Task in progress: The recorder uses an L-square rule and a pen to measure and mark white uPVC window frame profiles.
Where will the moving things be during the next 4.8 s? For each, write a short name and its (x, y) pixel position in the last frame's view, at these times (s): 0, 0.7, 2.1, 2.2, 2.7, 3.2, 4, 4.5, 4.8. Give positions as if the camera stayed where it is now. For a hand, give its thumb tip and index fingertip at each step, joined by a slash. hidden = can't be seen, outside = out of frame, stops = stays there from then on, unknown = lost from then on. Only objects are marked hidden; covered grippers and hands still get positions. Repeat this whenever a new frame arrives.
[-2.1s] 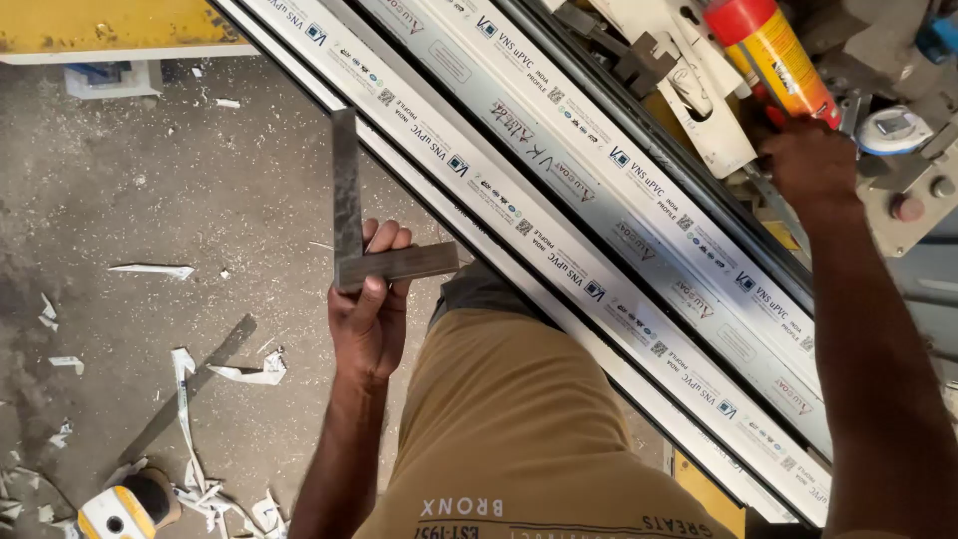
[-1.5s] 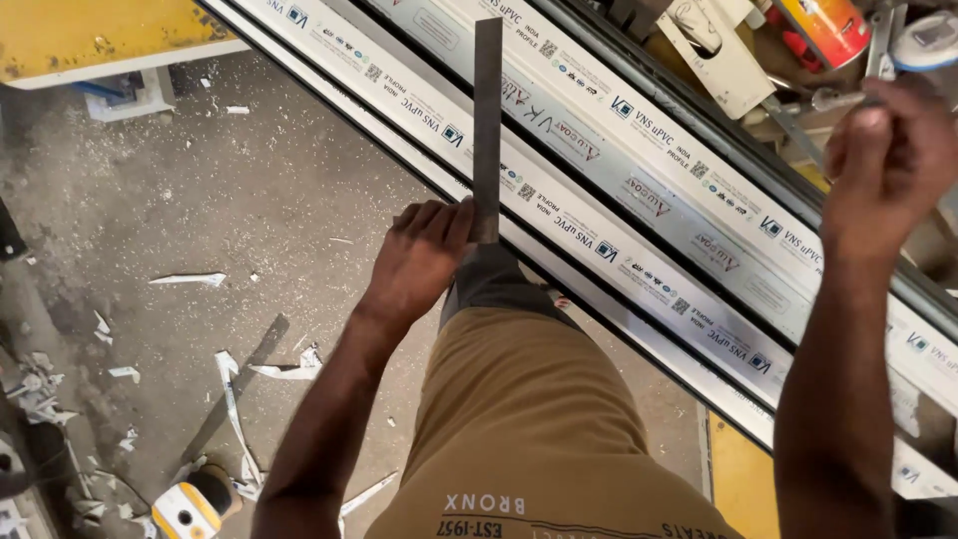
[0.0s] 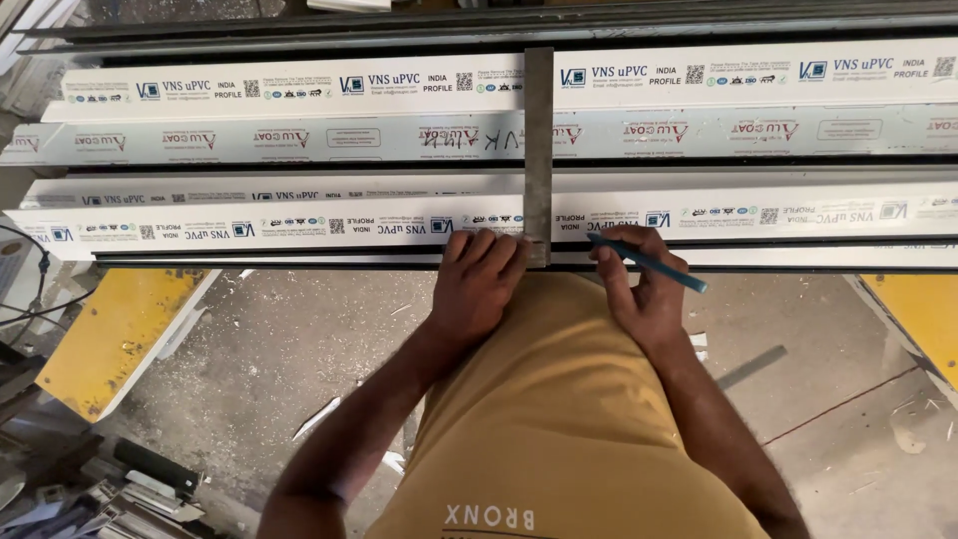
teal pen: (647, 262) (606, 228) (608, 235) (606, 241) (603, 234) (604, 242) (606, 238) (605, 235) (637, 264)
right hand: (605, 247)/(605, 234) (575, 217)/(580, 210) (576, 228)/(582, 219) (576, 232)/(579, 220) (577, 230)/(580, 220) (575, 240)/(578, 231) (577, 227)/(580, 221) (576, 224)/(577, 218) (594, 256)/(594, 251)

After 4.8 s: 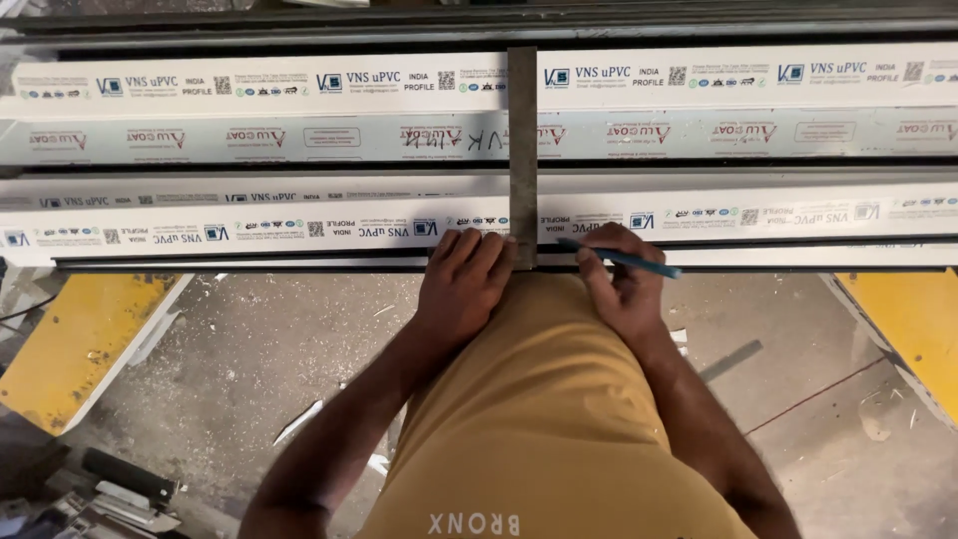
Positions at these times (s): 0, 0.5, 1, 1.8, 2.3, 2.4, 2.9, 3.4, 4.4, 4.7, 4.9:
steel L-square rule: (522, 181) (412, 199) (384, 165) (515, 60) (508, 40) (511, 41) (514, 49) (513, 49) (518, 45) stops
teal pen: (626, 259) (637, 252) (631, 215) (620, 120) (618, 121) (617, 121) (631, 145) (631, 145) (628, 151) stops
left hand: (503, 265)/(509, 236) (460, 291)/(429, 270) (413, 256)/(389, 237) (485, 151)/(496, 137) (489, 147)/(497, 118) (492, 146)/(500, 117) (492, 144)/(505, 116) (493, 146)/(503, 116) (500, 149)/(513, 110) stops
right hand: (583, 252)/(583, 247) (616, 230)/(605, 221) (616, 194)/(602, 182) (598, 132)/(609, 87) (600, 128)/(604, 98) (599, 129)/(602, 95) (598, 138)/(607, 104) (601, 136)/(608, 105) (618, 134)/(627, 113) (611, 139)/(622, 118) (610, 138)/(621, 117)

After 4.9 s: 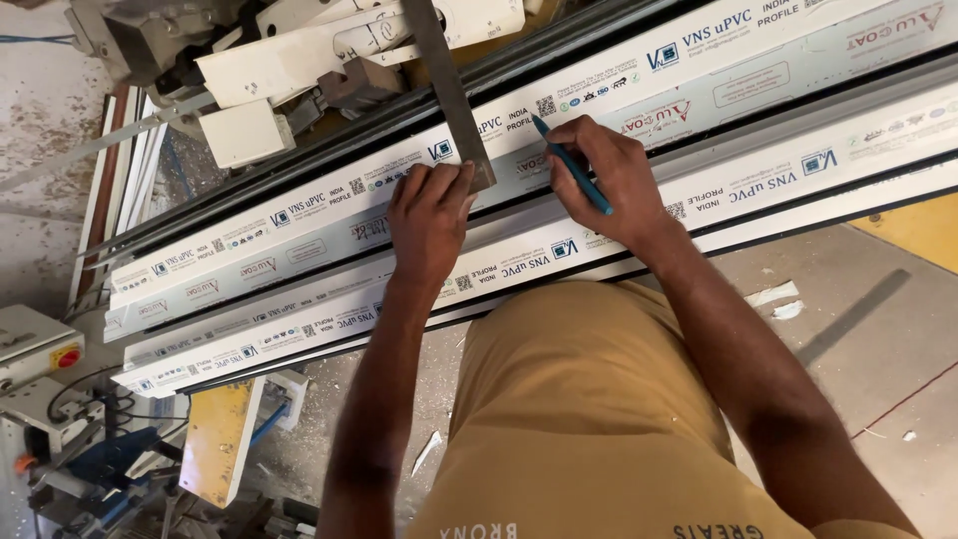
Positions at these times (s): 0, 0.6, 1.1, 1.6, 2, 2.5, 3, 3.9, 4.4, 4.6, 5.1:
teal pen: (572, 165) (572, 164) (536, 125) (527, 111) (528, 114) (522, 103) (526, 125) (522, 108) (526, 115) (520, 108) (533, 128)
right hand: (555, 160)/(556, 138) (553, 157)/(557, 139) (516, 128)/(517, 118) (503, 117)/(508, 118) (502, 124)/(508, 119) (499, 120)/(505, 115) (506, 135)/(510, 133) (499, 115)/(504, 113) (502, 123)/(506, 124) (500, 118)/(505, 118) (510, 135)/(514, 136)

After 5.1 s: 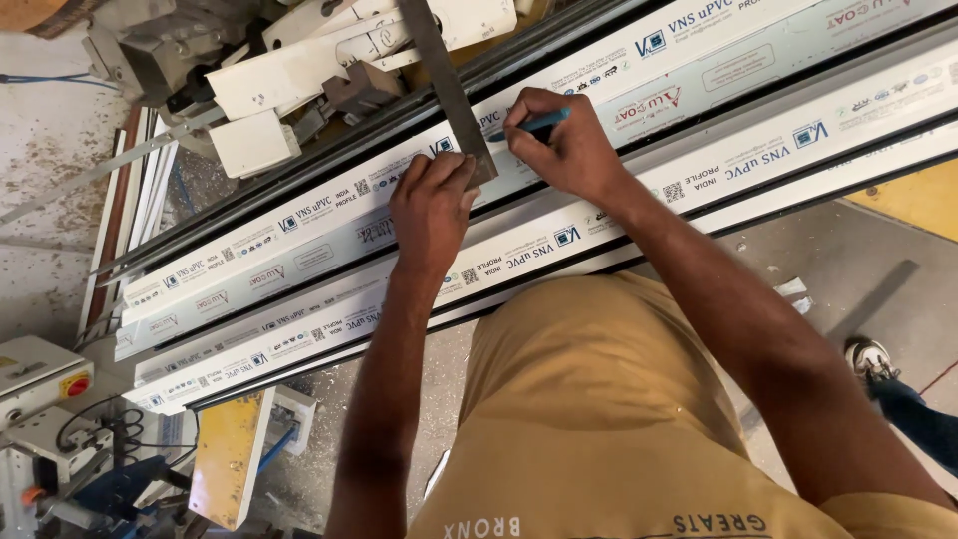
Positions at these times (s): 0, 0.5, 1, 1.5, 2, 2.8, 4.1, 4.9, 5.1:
steel L-square rule: (452, 97) (450, 99) (448, 100) (454, 158) (527, 159) outside hidden hidden hidden
teal pen: (530, 126) (522, 111) (565, 144) (633, 216) (583, 231) hidden hidden (653, 224) (669, 224)
long white uPVC profile: (506, 244) (506, 244) (506, 244) (506, 244) (506, 244) (506, 244) (506, 244) (505, 291) (505, 297)
left hand: (477, 198)/(471, 159) (478, 200)/(471, 159) (478, 199)/(470, 160) (492, 246)/(465, 218) (562, 272)/(525, 237) (425, 378)/(413, 373) (445, 412)/(438, 405) (388, 369)/(373, 330) (379, 365)/(368, 331)
right hand: (509, 133)/(512, 134) (500, 118)/(504, 119) (542, 152)/(543, 152) (603, 222)/(588, 208) (564, 262)/(547, 219) outside (588, 67)/(571, 76) (635, 278)/(610, 233) (649, 275)/(619, 236)

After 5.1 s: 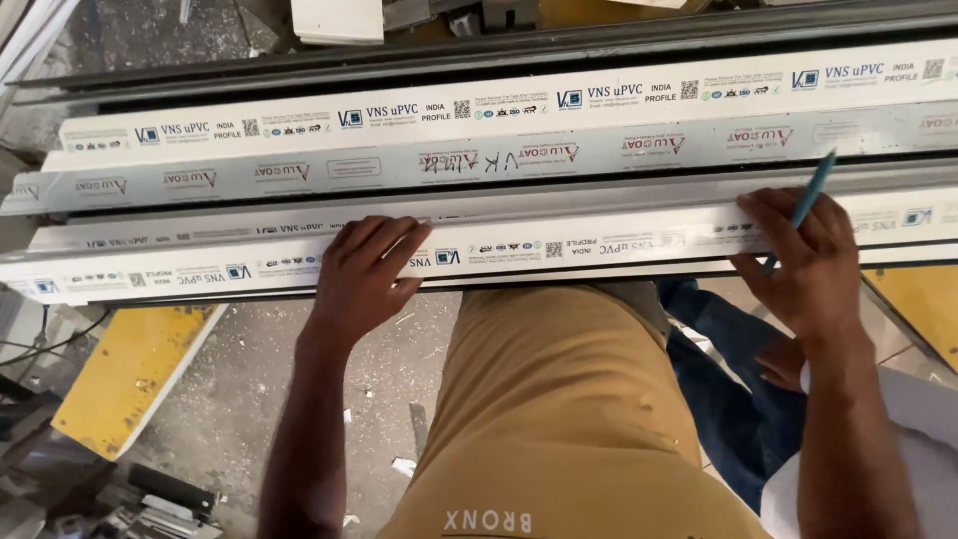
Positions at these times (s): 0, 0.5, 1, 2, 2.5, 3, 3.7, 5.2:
teal pen: (804, 205) (883, 57) (870, 62) (840, 131) (743, 191) (748, 190) (751, 192) (762, 204)
long white uPVC profile: (546, 237) (575, 121) (579, 131) (498, 84) stops
left hand: (410, 268)/(425, 222) (415, 166)/(423, 103) (431, 175)/(436, 109) (438, 132)/(408, 78) (337, 201)/(321, 189) (343, 197)/(328, 185) (344, 192)/(336, 185) unknown
right hand: (744, 250)/(749, 202) (804, 139)/(818, 93) (787, 139)/(808, 89) (777, 135)/(808, 101) (654, 238)/(694, 164) (654, 230)/(703, 163) (668, 222)/(731, 157) (701, 221)/(733, 178)

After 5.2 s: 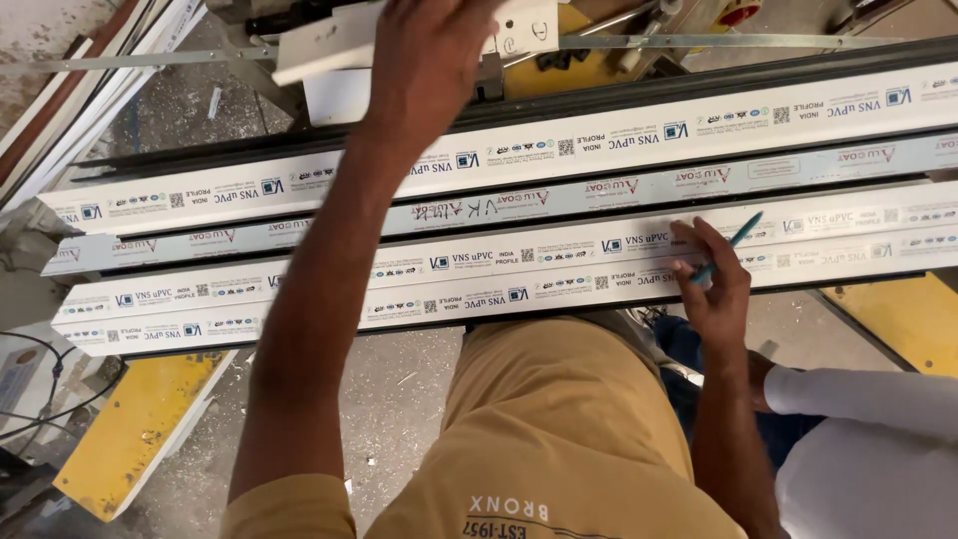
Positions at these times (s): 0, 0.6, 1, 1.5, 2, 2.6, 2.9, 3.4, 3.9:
teal pen: (726, 249) (699, 225) (693, 205) (676, 203) (611, 224) (676, 184) (677, 167) (658, 163) (621, 126)
white template with oval slot: hidden (484, 197) (464, 202) (446, 236) (442, 209) (528, 150) (620, 201) (559, 217) (531, 168)
right hand: (674, 265)/(697, 226) (595, 255)/(633, 199) (589, 249)/(613, 190) (573, 253)/(591, 196) (570, 289)/(563, 238) (612, 246)/(613, 196) (602, 238)/(596, 170) (606, 227)/(590, 181) (576, 195)/(572, 141)

